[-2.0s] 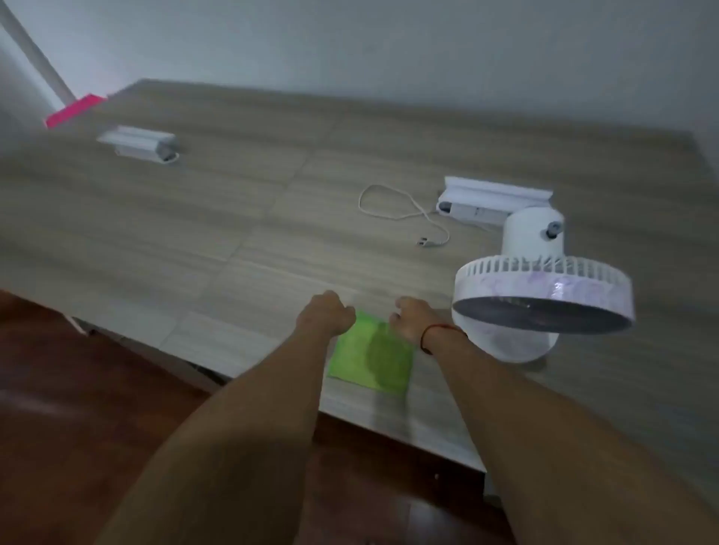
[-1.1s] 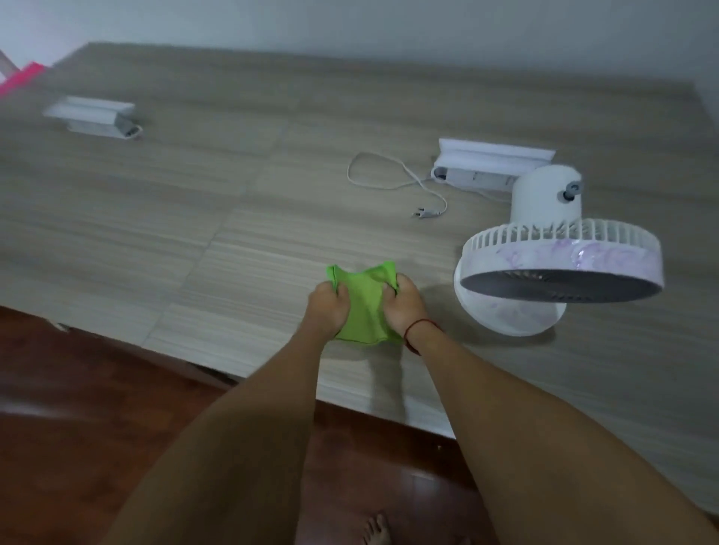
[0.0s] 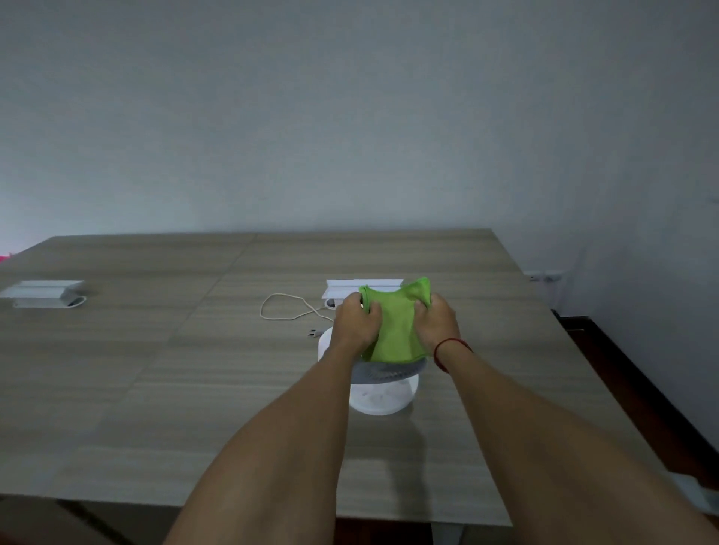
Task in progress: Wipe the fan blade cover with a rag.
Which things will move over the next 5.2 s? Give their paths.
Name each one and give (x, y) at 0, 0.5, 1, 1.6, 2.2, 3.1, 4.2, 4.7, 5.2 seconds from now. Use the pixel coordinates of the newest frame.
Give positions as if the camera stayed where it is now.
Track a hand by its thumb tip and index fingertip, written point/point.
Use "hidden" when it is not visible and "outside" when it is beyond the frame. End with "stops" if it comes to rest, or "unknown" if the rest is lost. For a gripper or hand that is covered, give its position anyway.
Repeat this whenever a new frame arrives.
green rag: (395, 324) (403, 341) (394, 338) (398, 335) (415, 348) (379, 332) (365, 331) (347, 327) (351, 328)
left hand: (374, 305)/(370, 315) (364, 304)/(355, 296) (365, 308)/(350, 304) (359, 311)/(342, 313) (364, 308)/(352, 325) (348, 307)/(350, 329) (382, 314)/(373, 294) (367, 324)/(330, 306) (377, 321)/(367, 301)
right hand: (419, 301)/(419, 306) (414, 326)/(437, 317) (401, 322)/(404, 311) (407, 316)/(403, 314) (423, 329)/(406, 339) (385, 303)/(378, 298) (397, 319)/(391, 314) (397, 317)/(388, 311) (391, 316)/(382, 326)

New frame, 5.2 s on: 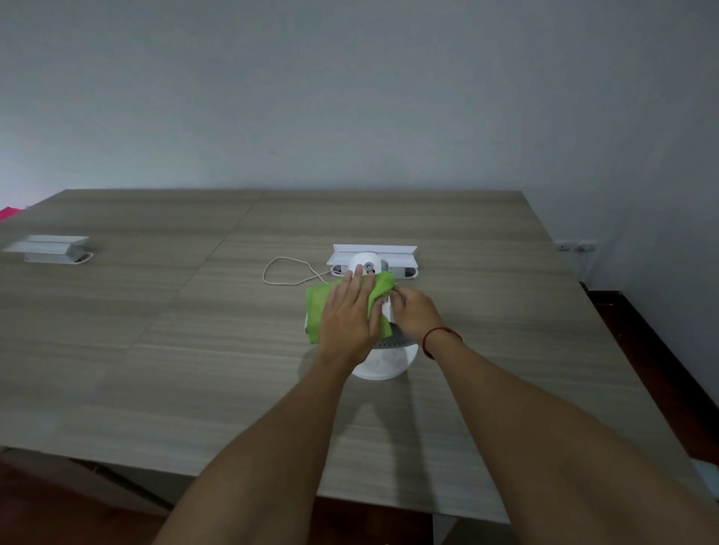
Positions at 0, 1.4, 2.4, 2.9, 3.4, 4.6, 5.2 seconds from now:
green rag: (346, 308) (331, 307) (337, 294) (336, 303) (336, 329) (350, 283) (384, 279)
left hand: (377, 300)/(368, 275) (317, 277)/(332, 288) (353, 270)/(340, 261) (322, 275)/(339, 290) (326, 296)/(348, 298) (333, 272)/(334, 294) (317, 271)/(319, 272)
right hand: (395, 294)/(385, 304) (375, 272)/(378, 288) (381, 269)/(385, 289) (384, 271)/(390, 287) (389, 269)/(391, 283) (356, 266)/(362, 278) (409, 265)/(425, 251)

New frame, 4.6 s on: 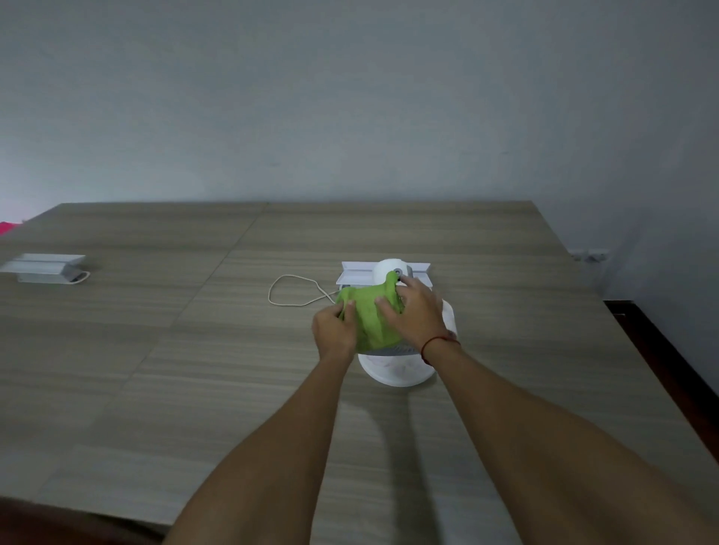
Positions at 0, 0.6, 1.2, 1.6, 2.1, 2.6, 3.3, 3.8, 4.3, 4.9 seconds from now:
green rag: (370, 316) (406, 310) (427, 304) (409, 299) (440, 312) (424, 302) (441, 328) (403, 310) (412, 312) (383, 309)
left hand: (350, 303)/(352, 327) (333, 302)/(334, 301) (361, 287)/(357, 294) (370, 278)/(363, 293) (376, 290)/(362, 276) (375, 282)/(366, 289) (379, 280)/(366, 277) (384, 277)/(380, 287) (398, 293)/(388, 305) (410, 295)/(392, 271)
right hand: (377, 298)/(382, 310) (434, 295)/(450, 278) (437, 295)/(429, 289) (410, 287)/(407, 275) (459, 299)/(446, 304) (426, 293)/(418, 295) (461, 302)/(446, 306) (428, 284)/(423, 277) (430, 298)/(429, 303) (422, 293)/(415, 301)

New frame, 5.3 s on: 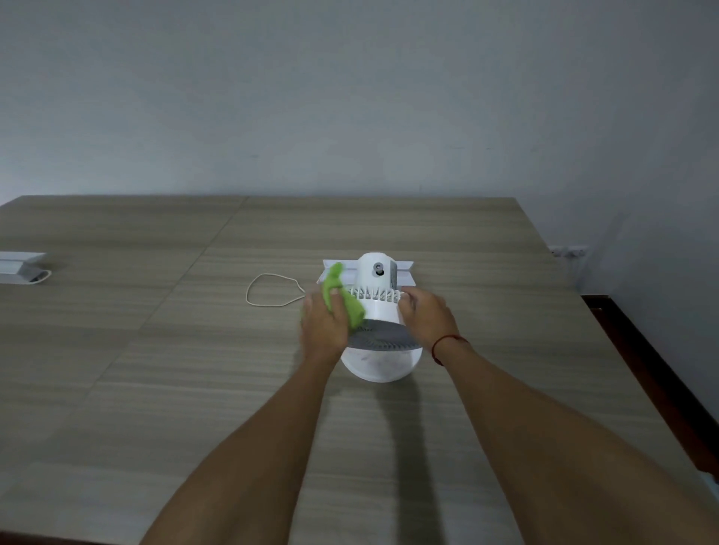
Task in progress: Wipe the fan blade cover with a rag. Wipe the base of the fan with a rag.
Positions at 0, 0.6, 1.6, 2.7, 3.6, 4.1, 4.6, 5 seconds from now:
green rag: (342, 300) (368, 306) (371, 298) (374, 428) (375, 421) (378, 424) (383, 421) (383, 421)
left hand: (333, 291)/(327, 293) (387, 295)/(381, 280) (342, 266)/(357, 289) (354, 408)/(351, 417) (360, 432)/(359, 409) (344, 400)/(341, 395) (343, 351)/(338, 342) (341, 352)/(341, 345)
right hand: (407, 296)/(400, 299) (404, 298)/(398, 305) (379, 264)/(360, 275) (390, 404)/(388, 403) (385, 432)/(382, 414) (396, 410)/(401, 388) (414, 355)/(420, 340) (413, 352)/(416, 335)

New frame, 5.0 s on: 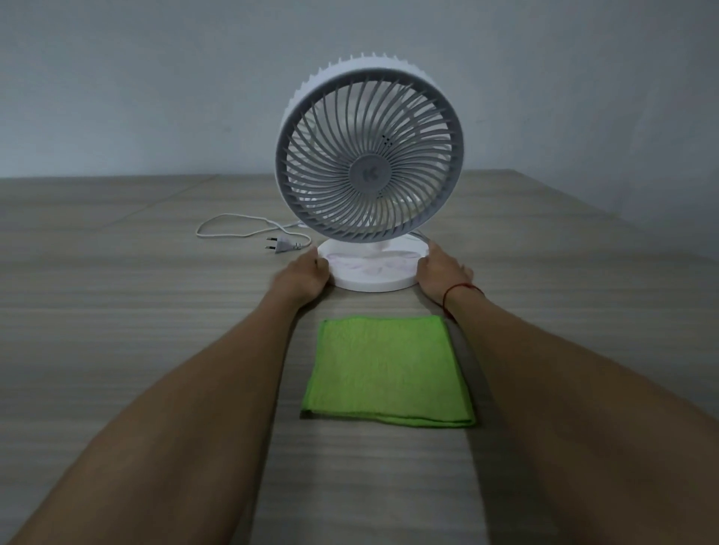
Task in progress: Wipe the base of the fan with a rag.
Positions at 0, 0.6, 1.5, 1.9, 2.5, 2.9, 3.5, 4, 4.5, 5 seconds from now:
green rag: (386, 370) (386, 370) (386, 370) (394, 382) (414, 355) (446, 354) (448, 331) (463, 328) (429, 342) (459, 329)
white desk fan: (371, 175) (384, 196) (412, 232) stops
left hand: (322, 256)/(322, 262) (318, 290)/(319, 293) (318, 340)/(311, 389) (375, 414)/(356, 411) (321, 342)/(296, 330) (346, 361)/(302, 335) (347, 363)/(300, 329) stops
right hand: (427, 256)/(427, 242) (443, 285)/(445, 282) (493, 339)/(486, 352) (458, 417)/(494, 442) (477, 335)/(497, 298) (404, 385)/(406, 335) (410, 336)/(417, 323) (446, 339)/(452, 315) (387, 368)/(392, 334) (425, 337)/(433, 309)

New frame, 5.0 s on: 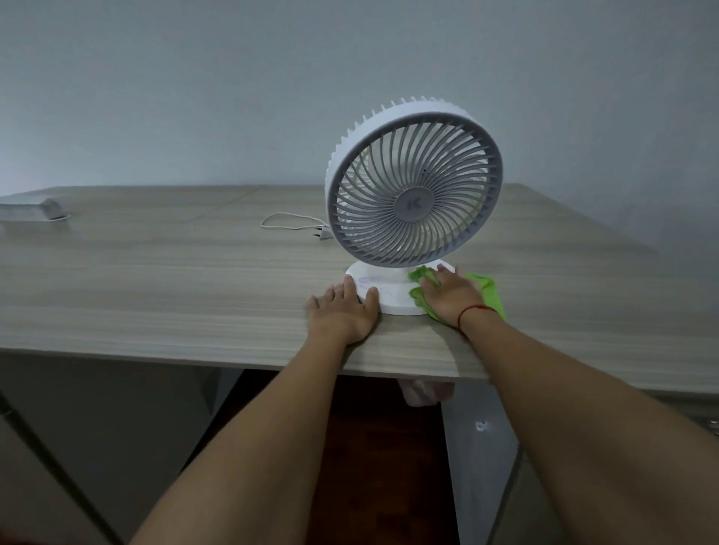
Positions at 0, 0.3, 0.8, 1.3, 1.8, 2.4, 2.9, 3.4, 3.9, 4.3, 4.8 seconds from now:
green rag: (455, 296) (429, 302) (452, 299) (445, 303) (447, 294) (427, 311) (416, 305) (404, 309) (369, 297) (357, 299) (372, 295)
left hand: (372, 291)/(345, 276) (373, 290)/(346, 276) (371, 290)/(346, 276) (371, 290)/(346, 275) (371, 290)/(347, 275) (402, 272)/(364, 300) (387, 287)/(384, 284) (388, 290)/(380, 278) (416, 295)/(381, 272) (394, 295)/(380, 275) (406, 287)/(396, 271)
right hand: (422, 279)/(430, 267) (392, 290)/(400, 276) (417, 282)/(427, 271) (417, 298)/(420, 278) (410, 279)/(416, 269) (440, 288)/(471, 294) (426, 284)/(429, 279) (439, 292)/(439, 295) (438, 297)/(438, 300) (424, 296)/(433, 277) (431, 292)/(429, 284)

